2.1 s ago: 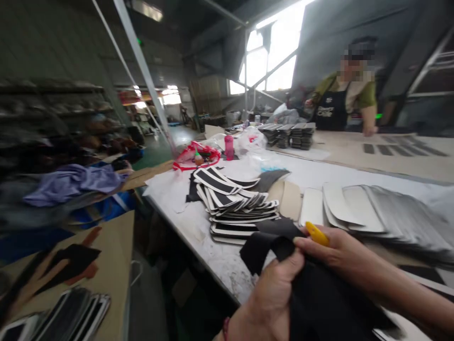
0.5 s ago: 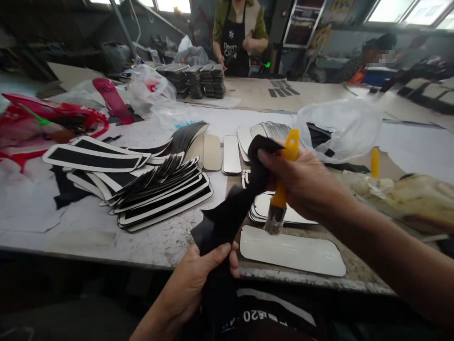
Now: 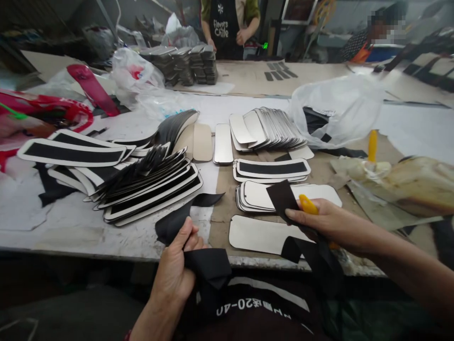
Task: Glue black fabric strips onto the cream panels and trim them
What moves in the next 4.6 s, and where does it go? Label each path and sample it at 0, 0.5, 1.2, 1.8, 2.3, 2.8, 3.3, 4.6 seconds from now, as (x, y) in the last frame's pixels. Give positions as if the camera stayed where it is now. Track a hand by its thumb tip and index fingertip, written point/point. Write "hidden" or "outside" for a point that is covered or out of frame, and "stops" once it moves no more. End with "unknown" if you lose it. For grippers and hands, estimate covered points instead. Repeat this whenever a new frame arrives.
yellow-handled glue brush: (318, 220) (241, 200) (312, 240) (258, 224) (256, 226) (336, 237) (328, 238) (346, 236)
bunch of black fabric strips: (195, 251) (214, 239) (173, 256) (218, 239) (223, 238) (221, 229) (223, 234) (231, 235)
black fabric strip: (302, 227) (225, 204) (297, 250) (264, 237) (263, 237) (275, 235) (273, 237) (284, 233)
cream panel: (277, 238) (277, 238) (277, 238) (277, 238) (277, 238) (277, 238) (277, 238) (286, 234)
left hand: (192, 217)/(194, 232) (239, 229)/(235, 213) (185, 250)/(186, 244) (236, 230)/(230, 230) (239, 228)/(235, 226) (238, 228)/(232, 224) (238, 229)/(232, 227) (244, 230)/(238, 228)
right hand: (283, 213)/(300, 227) (206, 187)/(215, 199) (291, 245)/(298, 253) (248, 232)/(262, 238) (248, 232)/(258, 239) (319, 236)/(325, 245) (315, 236)/(322, 243) (324, 231)/(335, 248)

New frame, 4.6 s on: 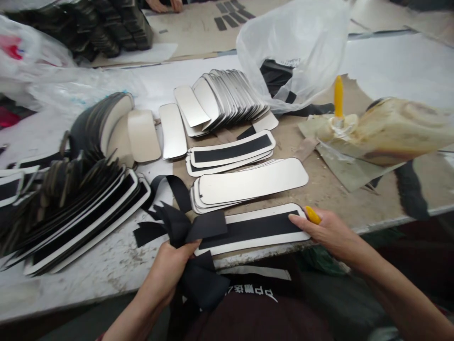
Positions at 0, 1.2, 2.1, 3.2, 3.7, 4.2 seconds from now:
yellow-handled glue brush: (314, 216) (314, 248) (317, 232) (321, 173) (297, 124) (260, 160)
bunch of black fabric strips: (190, 248) hidden (169, 262) (171, 212) (164, 190) (180, 205)
black fabric strip: (250, 228) (246, 236) (241, 241) (242, 181) (226, 150) (226, 150)
cream panel: (251, 230) (248, 239) (242, 244) (243, 182) (225, 151) (225, 151)
right hand: (292, 215)/(304, 230) (293, 223)/(289, 225) (289, 227)/(300, 238) (289, 158)/(309, 175) (280, 124)/(292, 135) (276, 130)/(254, 156)

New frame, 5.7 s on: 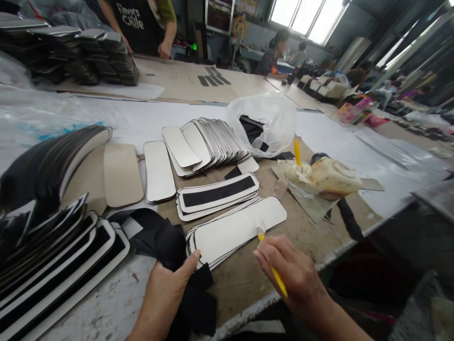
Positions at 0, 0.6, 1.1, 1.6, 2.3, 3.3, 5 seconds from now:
yellow-handled glue brush: (272, 263) (255, 251) (306, 222) (303, 250) (216, 311) (293, 240) (246, 221)
bunch of black fabric strips: hidden (175, 268) (177, 270) (154, 300) outside outside (160, 259)
black fabric strip: hidden hidden hidden hidden (185, 282) (284, 274) (234, 236)
right hand: (267, 250)/(261, 251) (252, 242)/(246, 249) (299, 217)/(297, 217) (276, 247)/(270, 249) (171, 306)/(196, 311) (262, 260)/(267, 255) (237, 230)/(244, 229)

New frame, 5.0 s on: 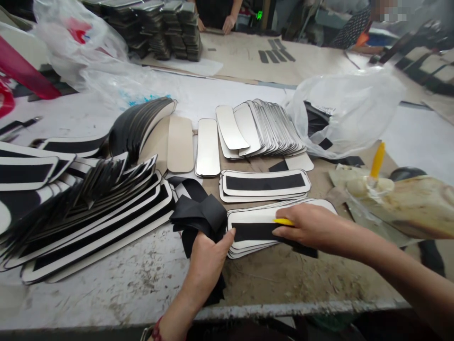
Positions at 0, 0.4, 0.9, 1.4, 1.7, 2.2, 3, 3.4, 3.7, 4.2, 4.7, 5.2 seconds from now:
yellow-handled glue brush: (289, 223) (328, 214) (332, 216) (355, 215) (373, 227) (413, 271) (407, 309) (391, 297) (394, 304) outside (369, 308) (366, 282)
bunch of black fabric strips: (202, 227) (204, 226) (205, 221) (206, 223) (210, 232) (197, 252) (188, 278) (188, 274) (196, 283) (194, 302) (195, 292) (202, 268)
black fabric strip: (273, 233) (274, 223) (273, 224) (279, 223) (289, 226) (300, 237) (281, 266) (277, 270) (286, 276) (291, 293) (284, 272) (277, 256)
cream panel: (280, 224) (280, 224) (280, 224) (280, 224) (289, 228) (302, 238) (281, 268) (276, 271) (286, 278) (293, 295) (285, 274) (277, 258)
left hand: (236, 225)/(228, 221) (237, 226)/(225, 219) (240, 225)/(223, 215) (231, 237)/(227, 228) (242, 231)/(229, 225) (222, 242)/(217, 241) (214, 260)/(205, 239) (214, 260)/(202, 244) (221, 268)/(210, 251) (220, 283)/(213, 284) (208, 264)/(213, 279) (225, 255)/(212, 252)
right hand: (277, 228)/(284, 230) (309, 213)/(314, 214) (307, 214)/(315, 214) (338, 209)/(343, 220) (354, 216)/(358, 219) (382, 232)/(375, 233) (369, 282)/(360, 281) (359, 280)/(365, 296) (359, 282)/(364, 295) (376, 288)/(372, 303) (343, 265)/(347, 281) (343, 248)/(346, 264)

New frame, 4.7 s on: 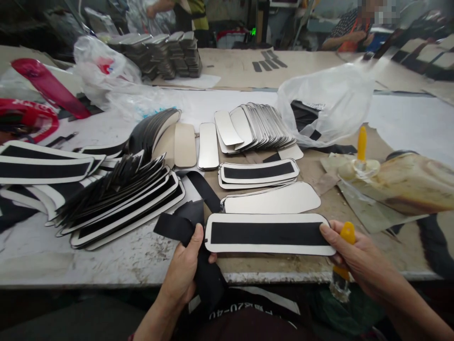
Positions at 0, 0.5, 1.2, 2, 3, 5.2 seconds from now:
yellow-handled glue brush: (343, 260) (337, 236) (340, 213) (337, 205) (344, 236) (341, 244)
bunch of black fabric strips: (195, 246) (200, 228) (207, 212) (200, 211) (191, 238) hidden
black fabric strip: (268, 234) (261, 221) (266, 205) (265, 209) (266, 225) (262, 229)
cream panel: (269, 235) (261, 221) (266, 205) (265, 209) (267, 225) (262, 231)
left hand: (204, 225)/(210, 241) (217, 218)/(209, 220) (225, 202)/(218, 215) (216, 204)/(206, 192) (203, 218)/(210, 228) unknown
right hand: (320, 227)/(328, 243) (317, 211)/(323, 227) (311, 195)/(326, 208) (313, 200)/(323, 213) (320, 212)/(328, 226) (324, 218)/(332, 236)

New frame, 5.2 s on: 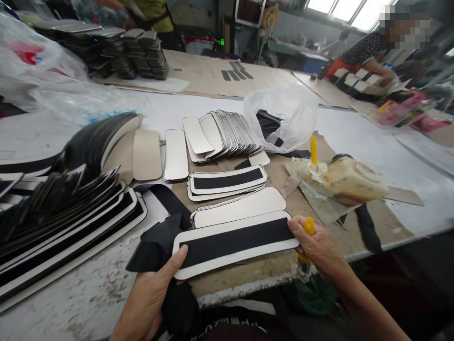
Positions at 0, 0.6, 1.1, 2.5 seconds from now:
yellow-handled glue brush: (306, 246) (306, 239) (310, 217) (267, 169)
bunch of black fabric strips: hidden (162, 263) (168, 238) (168, 194)
black fabric strip: (236, 242) (244, 230) (243, 221) (240, 215)
cream panel: (236, 243) (246, 231) (243, 223) (240, 216)
right hand: (290, 222)/(299, 238) (287, 216)/(293, 229) (284, 201)/(294, 213) (254, 174)/(266, 181)

